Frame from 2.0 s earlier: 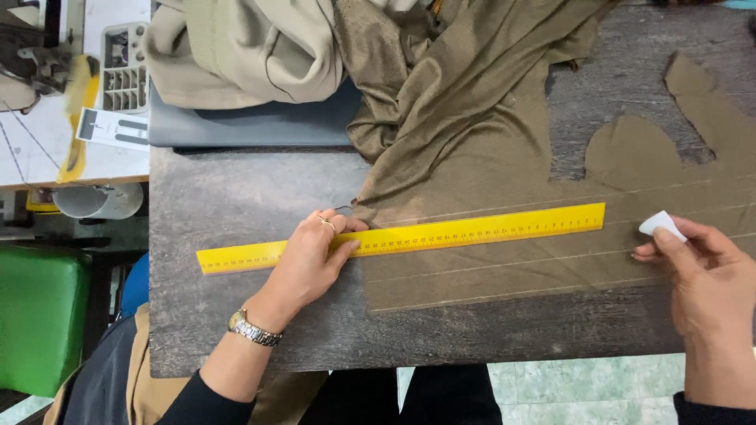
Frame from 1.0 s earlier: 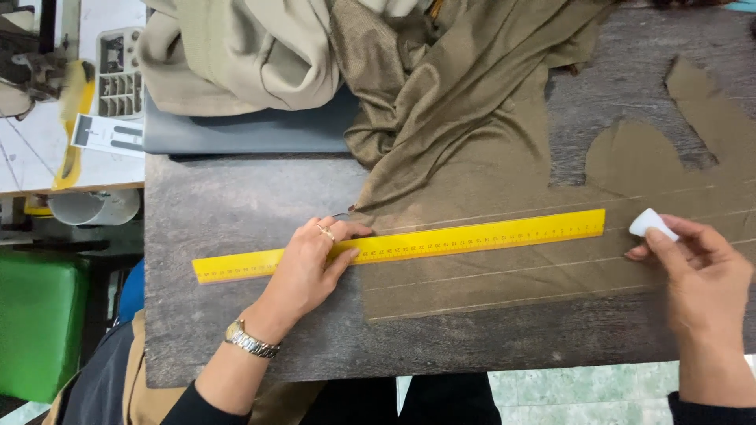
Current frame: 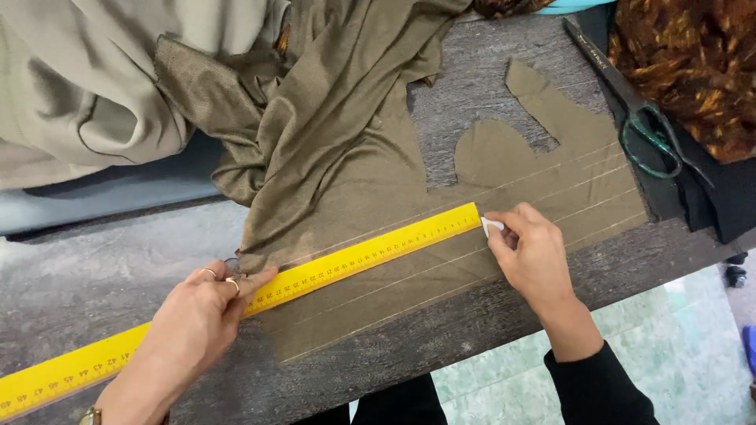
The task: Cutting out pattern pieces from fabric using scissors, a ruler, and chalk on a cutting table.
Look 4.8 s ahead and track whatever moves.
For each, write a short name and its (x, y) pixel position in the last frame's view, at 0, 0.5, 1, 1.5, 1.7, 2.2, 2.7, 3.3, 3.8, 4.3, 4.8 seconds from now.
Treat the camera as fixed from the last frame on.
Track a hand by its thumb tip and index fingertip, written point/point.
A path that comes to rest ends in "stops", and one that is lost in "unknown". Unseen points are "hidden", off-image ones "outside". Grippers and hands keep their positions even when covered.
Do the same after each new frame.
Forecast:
yellow ruler: (254, 297) (265, 304) (298, 327) (313, 329) (314, 329) (323, 327) (302, 337) (304, 337) (295, 306) (448, 206) (473, 223)
white tailor's chalk: (491, 226) (526, 239) (529, 243) (533, 244) (533, 242) (532, 242) (519, 255) (509, 271) (539, 241) (558, 244) (553, 244)
left hand: (244, 299)/(270, 272) (236, 313)/(258, 285) (261, 337)/(281, 314) (265, 346)/(286, 320) (266, 346)/(285, 321) (270, 345)/(293, 321) (267, 346)/(295, 321) (255, 352)/(288, 317) (242, 330)/(265, 293) (474, 251)/(455, 232) (491, 246)/(471, 233)
right hand: (493, 230)/(487, 214) (530, 243)/(528, 237) (534, 246)/(536, 246) (537, 246)/(541, 243) (539, 247)/(543, 241) (538, 245)/(542, 241) (525, 261)/(529, 253) (513, 273)/(506, 260) (544, 248)/(545, 240) (561, 254)/(567, 248) (560, 250)/(559, 246)

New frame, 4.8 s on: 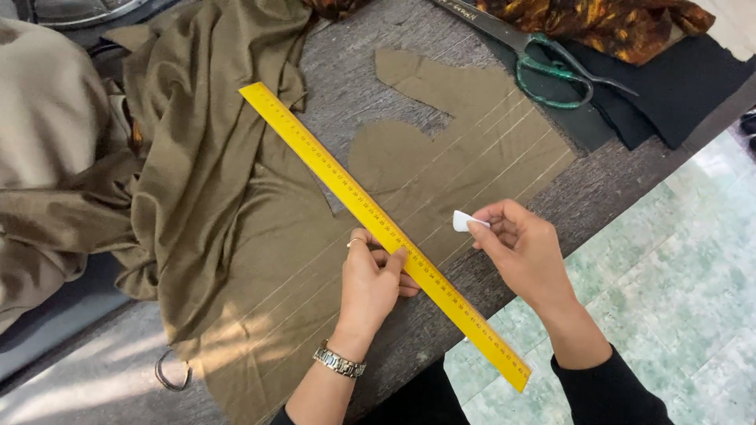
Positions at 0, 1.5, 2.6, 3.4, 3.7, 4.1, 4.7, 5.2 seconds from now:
yellow ruler: (382, 229) (378, 227) (381, 225) (245, 188) (222, 251) (284, 278) (361, 313) (251, 263)
white tailor's chalk: (467, 222) (440, 224) (406, 227) (447, 212) (426, 203) (433, 181) (419, 169) (412, 147)
left hand: (402, 248)/(387, 238) (403, 250)/(387, 237) (402, 247)/(385, 236) (243, 260)/(251, 236) (200, 300)/(217, 283) (263, 300)/(271, 291) (356, 305)/(358, 305) (266, 285)/(238, 264)
right hand: (473, 227)/(475, 221) (449, 225)/(441, 215) (410, 230)/(403, 226) (456, 213)/(447, 203) (435, 203)/(436, 202) (442, 183)/(441, 177) (427, 167)/(423, 168) (418, 141)/(415, 136)

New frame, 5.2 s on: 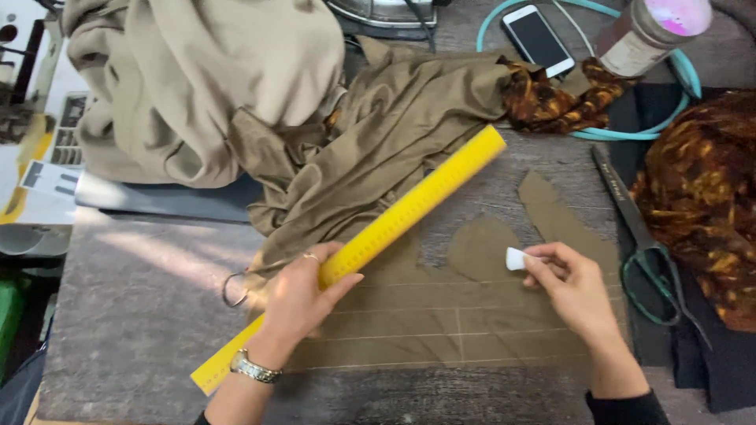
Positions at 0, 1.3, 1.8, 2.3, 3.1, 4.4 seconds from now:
yellow ruler: (352, 256) (329, 273) (338, 273) (268, 274) (369, 318) (461, 150)
white tailor's chalk: (517, 259) (481, 203) stops
green-handled scissors: (643, 237) (643, 237) (643, 237) (643, 237) (663, 238) (665, 252)
left hand: (353, 280)/(342, 250) (331, 292)/(325, 258) (339, 292)/(332, 260) (260, 305)/(253, 270) (351, 336)/(359, 303) (442, 196)/(452, 162)
right hand: (527, 260)/(526, 253) (667, 247)/(677, 233) (632, 279)/(658, 228) (639, 275)/(660, 219) (651, 256)/(656, 242) (641, 265)/(645, 254)

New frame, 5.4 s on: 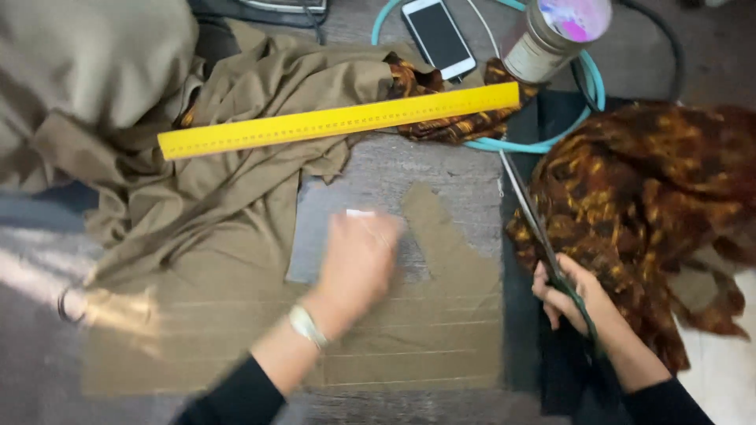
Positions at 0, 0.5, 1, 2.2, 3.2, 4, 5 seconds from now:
green-handled scissors: (553, 262) (541, 277) (609, 281) (603, 286) stops
left hand: (379, 233)/(393, 214) (481, 349)/(483, 328) (489, 347)/(491, 330) (495, 347)/(499, 329) stops
right hand: (536, 288)/(536, 278) (544, 301)/(537, 296) (669, 327)/(606, 286) (596, 300)/(591, 275) (600, 293)/(594, 271) (609, 309)/(595, 274) (603, 302)/(583, 274)

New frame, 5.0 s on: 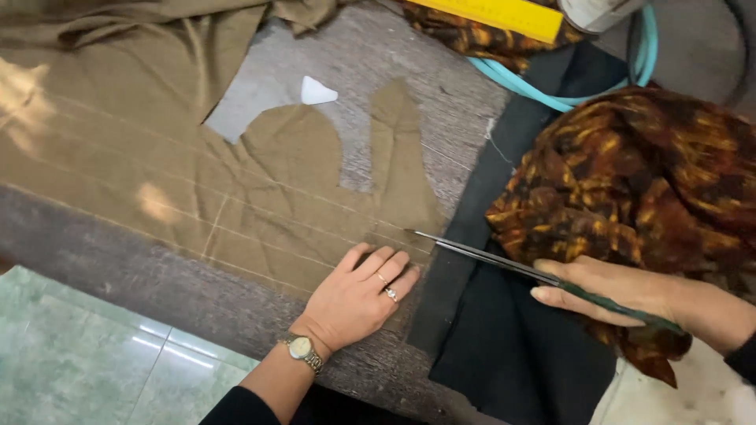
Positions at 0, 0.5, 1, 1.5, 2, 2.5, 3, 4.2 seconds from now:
green-handled scissors: (549, 280) (545, 280) (546, 280) (541, 279) (546, 280) (545, 281) (545, 283) (524, 277)
right hand: (539, 289)/(533, 263) (535, 292)/(535, 262) (537, 293)/(534, 262) (538, 292)/(530, 264) (533, 293)/(535, 264) (537, 295)/(535, 263) (532, 297)/(533, 268) (511, 290)/(513, 261)

